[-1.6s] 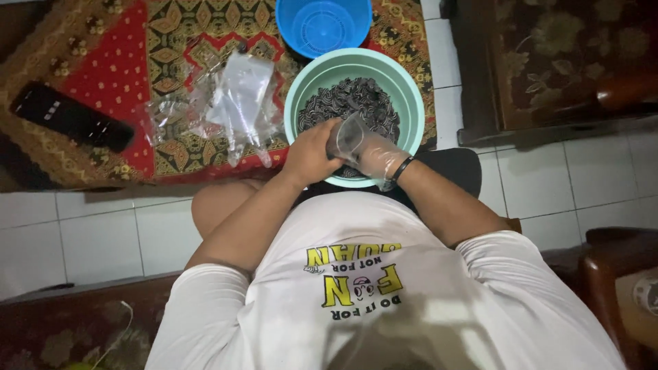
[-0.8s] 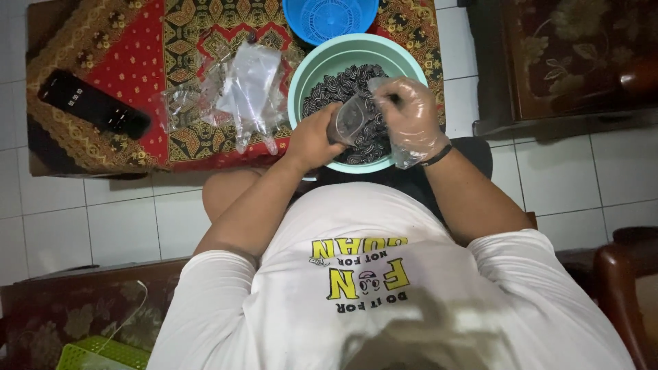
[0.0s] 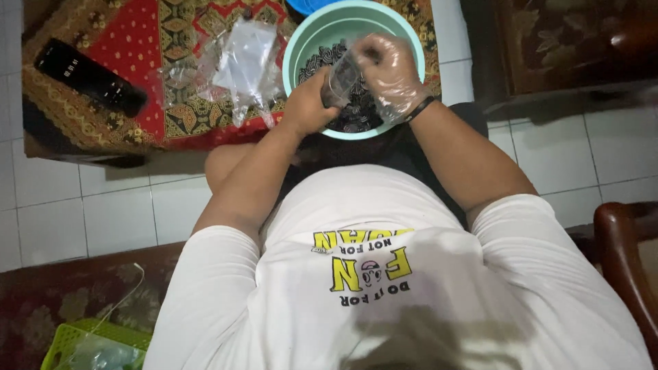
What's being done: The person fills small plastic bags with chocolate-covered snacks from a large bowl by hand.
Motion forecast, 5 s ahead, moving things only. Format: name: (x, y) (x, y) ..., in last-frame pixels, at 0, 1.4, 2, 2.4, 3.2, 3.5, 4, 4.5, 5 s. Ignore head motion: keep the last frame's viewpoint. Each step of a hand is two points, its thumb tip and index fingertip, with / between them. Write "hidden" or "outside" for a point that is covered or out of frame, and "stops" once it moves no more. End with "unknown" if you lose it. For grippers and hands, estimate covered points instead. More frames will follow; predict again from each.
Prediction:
small clear plastic snack bag: (340, 82) (326, 63) (323, 61) (317, 66) (337, 63) (317, 68) (333, 62) (335, 68) (336, 68)
left hand: (340, 109)/(333, 69) (341, 87)/(322, 56) (335, 86)/(316, 60) (334, 75)/(315, 55) (337, 91)/(333, 57) (330, 91)/(316, 59) (329, 88)/(326, 51) stops
right hand: (357, 53)/(353, 55) (359, 107)/(365, 104) (361, 101)/(369, 111) (363, 97)/(363, 102) (371, 38)/(360, 32) (361, 97)/(364, 95) (359, 67)/(358, 68) (362, 49)/(362, 50) (353, 95)/(355, 95)

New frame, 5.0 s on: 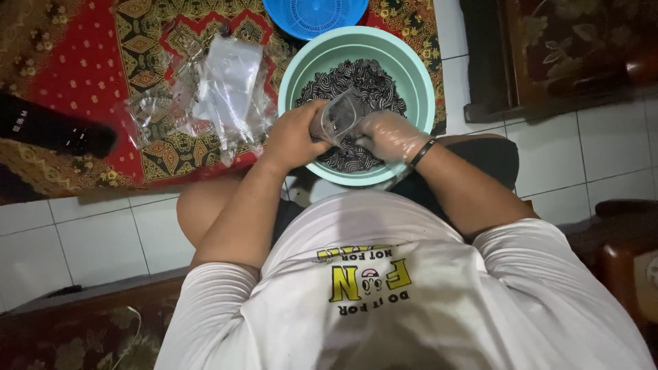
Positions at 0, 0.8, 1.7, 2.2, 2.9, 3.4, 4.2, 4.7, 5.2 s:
right hand: (356, 142)/(358, 139) (369, 119)/(361, 119) (352, 144)/(357, 138) (370, 131)/(367, 132) (373, 122)/(370, 118) (360, 149)/(361, 153) (368, 118)/(367, 116) (359, 154)/(361, 144) (368, 151)/(367, 144)

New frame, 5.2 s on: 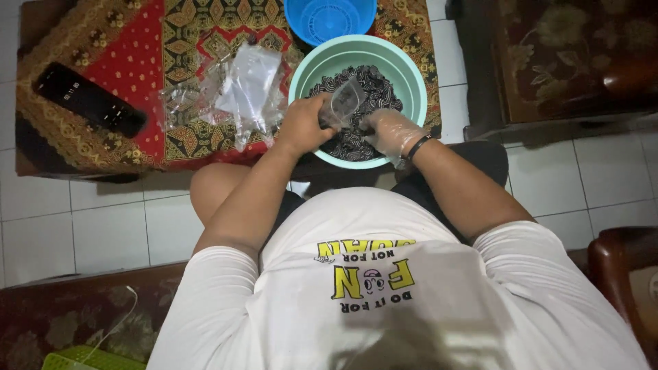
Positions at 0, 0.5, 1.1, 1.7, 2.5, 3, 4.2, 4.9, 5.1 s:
right hand: (366, 136)/(366, 131) (369, 138)/(367, 139) (366, 84)/(361, 86) (368, 92)/(366, 100) (371, 95)/(370, 97) (367, 68)/(362, 68) (376, 58)/(374, 63) (359, 134)/(361, 137) (366, 115)/(366, 116)

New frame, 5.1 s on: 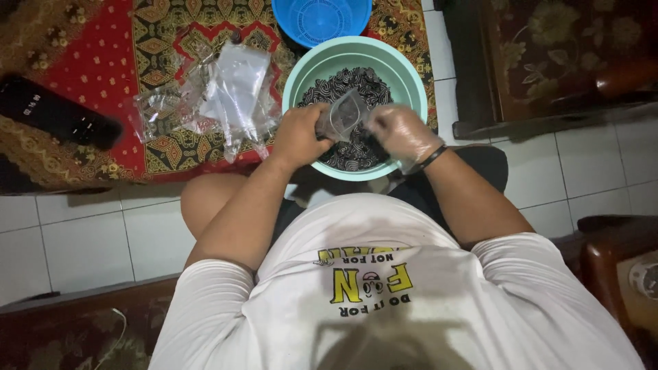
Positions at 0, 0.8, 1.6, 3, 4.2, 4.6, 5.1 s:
right hand: (370, 128)/(369, 129) (383, 88)/(383, 95) (361, 139)/(360, 136) (350, 157)/(357, 146) (362, 155)/(364, 156) (358, 146)/(358, 146) (375, 102)/(372, 99)

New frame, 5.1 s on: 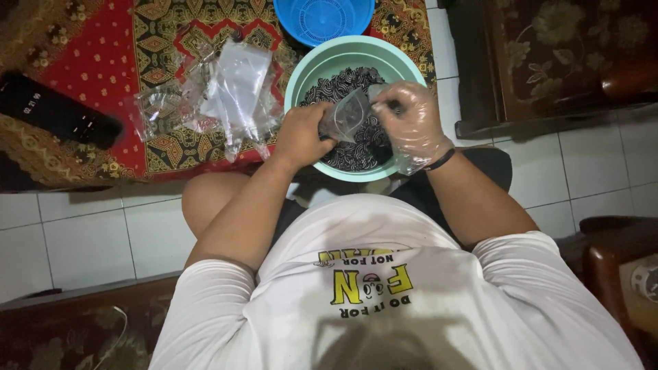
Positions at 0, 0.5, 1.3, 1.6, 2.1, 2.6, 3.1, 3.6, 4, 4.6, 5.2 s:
small clear plastic snack bag: (344, 116) (345, 117) (345, 117) (345, 117) (345, 117) (345, 117) (342, 114) (345, 117) (346, 115) (344, 113) (336, 130)
left hand: (337, 143)/(332, 107) (337, 142)/(331, 104) (337, 143)/(330, 105) (338, 143)/(330, 105) (338, 142)/(331, 104) (338, 142)/(330, 105) (337, 141)/(330, 107) (337, 141)/(329, 104) (336, 140)/(329, 103) (338, 138)/(329, 104) (349, 151)/(333, 123)
right hand: (376, 103)/(374, 101) (365, 109)/(367, 103) (366, 120)/(363, 117) (380, 98)/(372, 101) (360, 128)/(356, 126) (353, 150)/(356, 148) (344, 156)/(357, 156) (359, 119)/(365, 108) (338, 141)/(347, 131) (362, 157)/(361, 144) (369, 146)/(370, 139)

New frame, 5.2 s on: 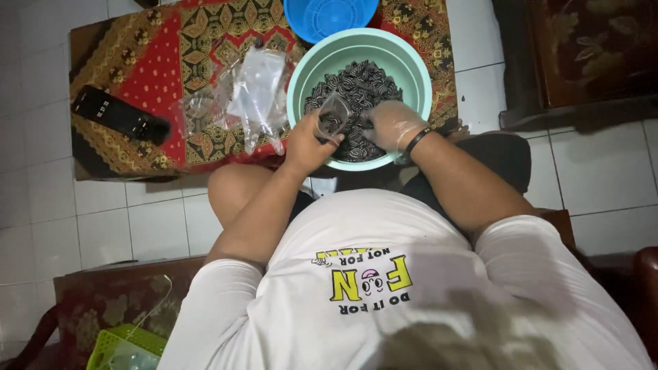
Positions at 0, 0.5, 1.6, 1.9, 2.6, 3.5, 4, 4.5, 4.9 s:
right hand: (364, 132)/(369, 126) (365, 116)/(361, 118) (362, 127)/(365, 125) (380, 138)/(389, 135) (371, 121)/(365, 121) (362, 102)/(360, 104) (361, 133)/(367, 135) (362, 93)/(361, 100) (358, 99)/(361, 97)

